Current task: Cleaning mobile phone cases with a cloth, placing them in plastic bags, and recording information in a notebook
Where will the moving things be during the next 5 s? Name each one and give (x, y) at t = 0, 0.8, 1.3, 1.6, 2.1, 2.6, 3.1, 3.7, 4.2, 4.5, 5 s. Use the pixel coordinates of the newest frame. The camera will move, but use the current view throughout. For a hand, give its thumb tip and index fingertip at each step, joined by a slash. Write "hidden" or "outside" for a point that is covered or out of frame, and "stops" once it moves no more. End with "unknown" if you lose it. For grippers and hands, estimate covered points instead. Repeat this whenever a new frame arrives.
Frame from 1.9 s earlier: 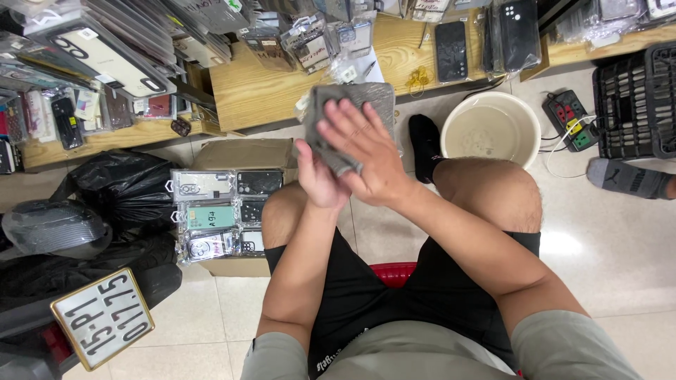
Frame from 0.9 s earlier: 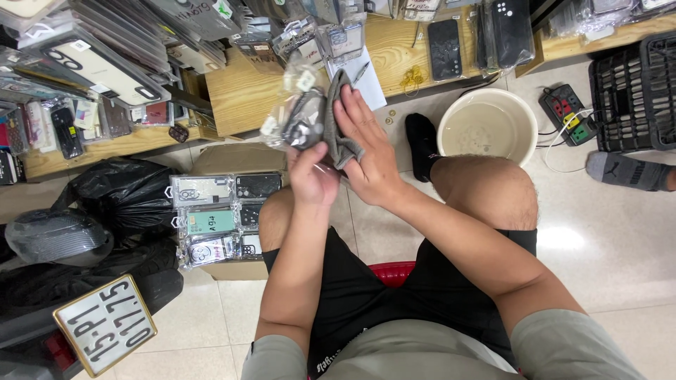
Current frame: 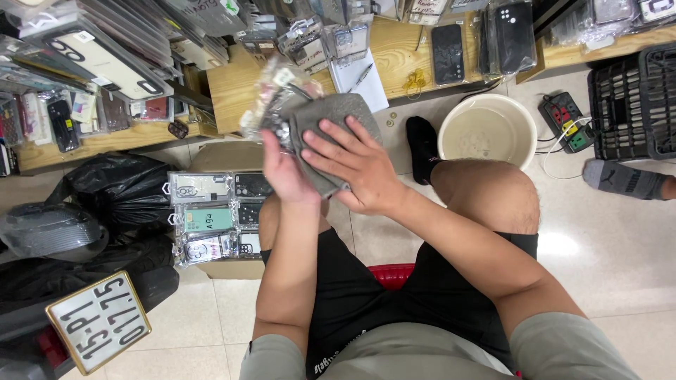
grey cleaning cloth: (334, 137) (378, 148) (381, 151) (404, 105) (379, 143) (419, 99) (400, 110) (390, 120) (391, 122) (398, 108) (395, 104)
translucent A15 phone case in plastic bag: (294, 114) (297, 106) (307, 119) (328, 134) (311, 123) (312, 113) (312, 106) (326, 112) (319, 108) stops
left hand: (264, 123)/(293, 99) (311, 130)/(308, 119) (351, 131)/(337, 110) (372, 141)/(361, 122) (350, 131)/(336, 114) (341, 143)/(324, 113) (344, 135)/(324, 107) (355, 138)/(348, 119) (353, 136)/(344, 127) (349, 130)/(336, 120) (352, 134)/(338, 113)
right hand: (337, 201)/(301, 153) (384, 130)/(381, 141) (381, 149)/(377, 110) (415, 98)/(403, 60) (393, 124)/(379, 106) (444, 72)/(419, 68) (433, 65)/(385, 80) (377, 99)/(386, 90) (378, 106)/(387, 91) (384, 108)/(395, 81) (382, 110)/(389, 79)

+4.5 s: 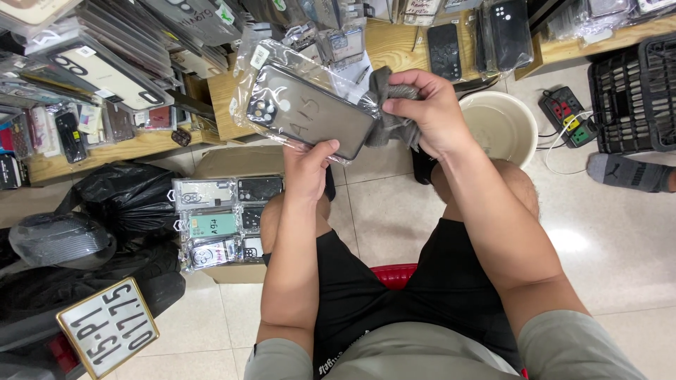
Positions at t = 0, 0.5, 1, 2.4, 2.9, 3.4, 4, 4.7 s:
grey cleaning cloth: (391, 110) (387, 106) (399, 94) (355, 128) (354, 140) (371, 120) (395, 110) (327, 136)
translucent A15 phone case in plastic bag: (308, 110) (310, 114) (282, 111) (266, 113) (289, 113) (314, 116) (325, 110) (314, 94)
left hand: (342, 133)/(330, 124) (346, 137)/(332, 117) (324, 116)/(301, 100) (309, 110)/(275, 102) (340, 118)/(301, 106) (359, 128)/(325, 107) (360, 137)/(346, 118) (325, 138)/(336, 121)
right hand: (377, 110)/(387, 83) (375, 112)/(381, 81) (390, 92)/(393, 83) (370, 112)/(363, 105) (356, 120)/(357, 129) (374, 111)/(370, 109) (396, 85)/(401, 97) (320, 196)/(311, 134)

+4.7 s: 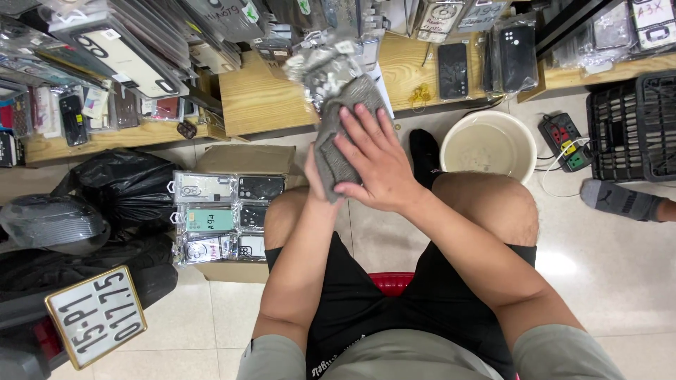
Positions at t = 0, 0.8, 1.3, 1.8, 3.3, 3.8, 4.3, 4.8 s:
grey cleaning cloth: (344, 135) (360, 118) (427, 93) (409, 108) (398, 159) (426, 119) (407, 133) (401, 152)
translucent A15 phone case in plastic bag: (333, 95) (355, 84) (370, 136) (385, 174) (363, 191) (360, 178) (360, 174) (351, 174)
left hand: (340, 139)/(352, 122) (377, 137)/(371, 104) (360, 141)/(359, 107) (383, 166)/(388, 150) (376, 166)/(365, 171) (370, 160)/(368, 166) (366, 153)/(357, 159) (359, 152)/(349, 159)
right hand: (332, 193)/(329, 133) (350, 174)/(360, 115) (457, 85)/(433, 71) (435, 91)/(414, 102) (380, 145)/(381, 130) (436, 103)/(434, 97) (406, 119)/(399, 126) (387, 148)/(386, 133)

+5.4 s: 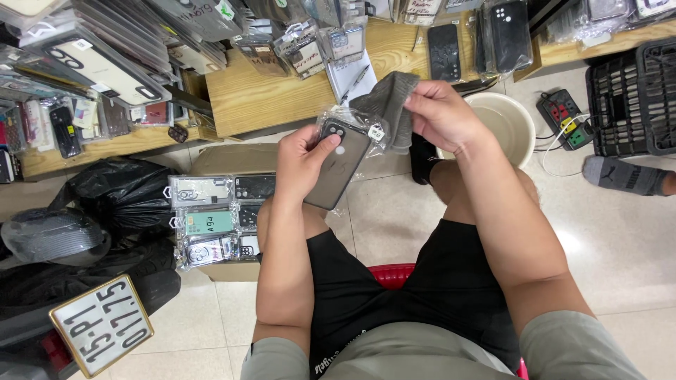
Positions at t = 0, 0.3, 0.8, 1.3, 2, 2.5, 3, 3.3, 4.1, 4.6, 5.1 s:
grey cleaning cloth: (391, 108) (412, 88) (374, 123) (382, 121) (430, 84) (416, 84) (352, 109) (405, 89) (372, 123) (404, 103) (349, 130)
translucent A15 phone case in plastic bag: (337, 161) (326, 158) (334, 155) (335, 153) (323, 140) (331, 134) (359, 163) (359, 159) (353, 172) (355, 165) (356, 188)
left hand: (336, 136)/(329, 149) (323, 129)/(318, 143) (334, 127)/(328, 144) (332, 123)/(326, 141) (304, 115)/(302, 120) (310, 113)/(306, 102) (344, 139)/(357, 116) (362, 151)/(356, 114) (362, 168)/(368, 143) (360, 150)/(356, 113) (359, 159)/(357, 141)
right hand: (398, 97)/(391, 91) (440, 53)/(417, 66) (366, 112)/(370, 103) (370, 111)/(375, 98) (506, 56)/(428, 37) (404, 118)/(400, 98) (348, 129)/(354, 75) (401, 95)/(392, 97) (370, 135)/(358, 110) (393, 119)/(394, 128) (348, 168)/(329, 134)

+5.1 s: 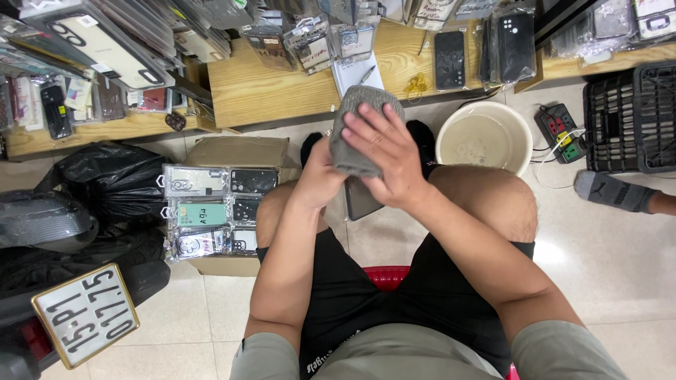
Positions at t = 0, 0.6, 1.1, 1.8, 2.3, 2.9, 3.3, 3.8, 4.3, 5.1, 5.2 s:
grey cleaning cloth: (362, 129) (372, 128) (399, 112) (340, 169) (363, 164) (375, 127) (351, 132) (415, 84) (447, 93) (448, 99) (359, 150)
translucent A15 phone case in plastic bag: (361, 188) (363, 177) (356, 161) (303, 124) (312, 115) (335, 89) (349, 84) (391, 135) (369, 115) (361, 112) (358, 91)
left hand: (366, 159)/(366, 140) (355, 163)/(346, 107) (342, 139)/(337, 101) (238, 104)/(245, 75) (237, 102)/(250, 78) (297, 114)/(326, 86) (307, 127)/(347, 108) (379, 184)/(380, 124) (362, 186)/(365, 109) (344, 185)/(354, 103) (349, 173)/(358, 99)
right hand: (359, 167)/(341, 131) (386, 149)/(363, 120) (396, 131)/(394, 117) (338, 206)/(316, 179) (359, 130)/(355, 131) (361, 147)/(347, 133) (336, 188)/(320, 145) (419, 95)/(420, 52) (461, 99)/(456, 92) (424, 161)/(415, 98) (370, 217)/(333, 165)

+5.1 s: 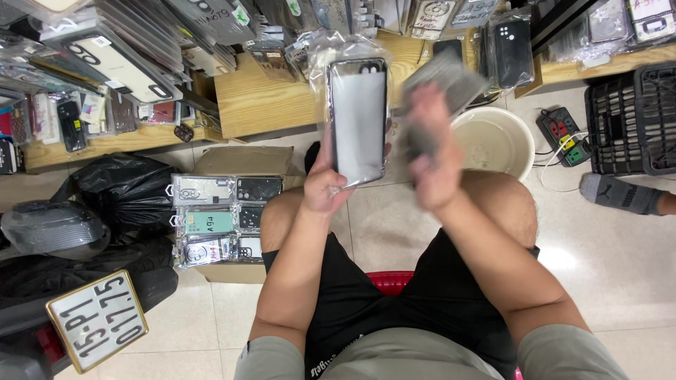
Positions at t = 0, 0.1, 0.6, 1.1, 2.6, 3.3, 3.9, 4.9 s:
grey cleaning cloth: (438, 103) (356, 154) (377, 95) (423, 97) (374, 132) (369, 155) (380, 113) (404, 93)
translucent A15 phone case in plastic bag: (357, 118) (354, 99) (370, 159) (354, 117) (366, 195) (305, 127) (369, 161) (355, 154)
left hand: (343, 189)/(351, 110) (347, 178)/(355, 106) (373, 165)/(375, 127) (333, 151)/(352, 105) (344, 167)/(362, 137) (265, 111)/(285, 95) (354, 140)/(362, 124) (350, 162)/(351, 109)
right hand: (418, 164)/(408, 103) (368, 220)/(331, 169) (367, 146)/(358, 93) (424, 119)/(413, 139) (364, 189)/(343, 145) (358, 190)/(349, 160) (394, 128)/(388, 91) (405, 113)/(405, 127)

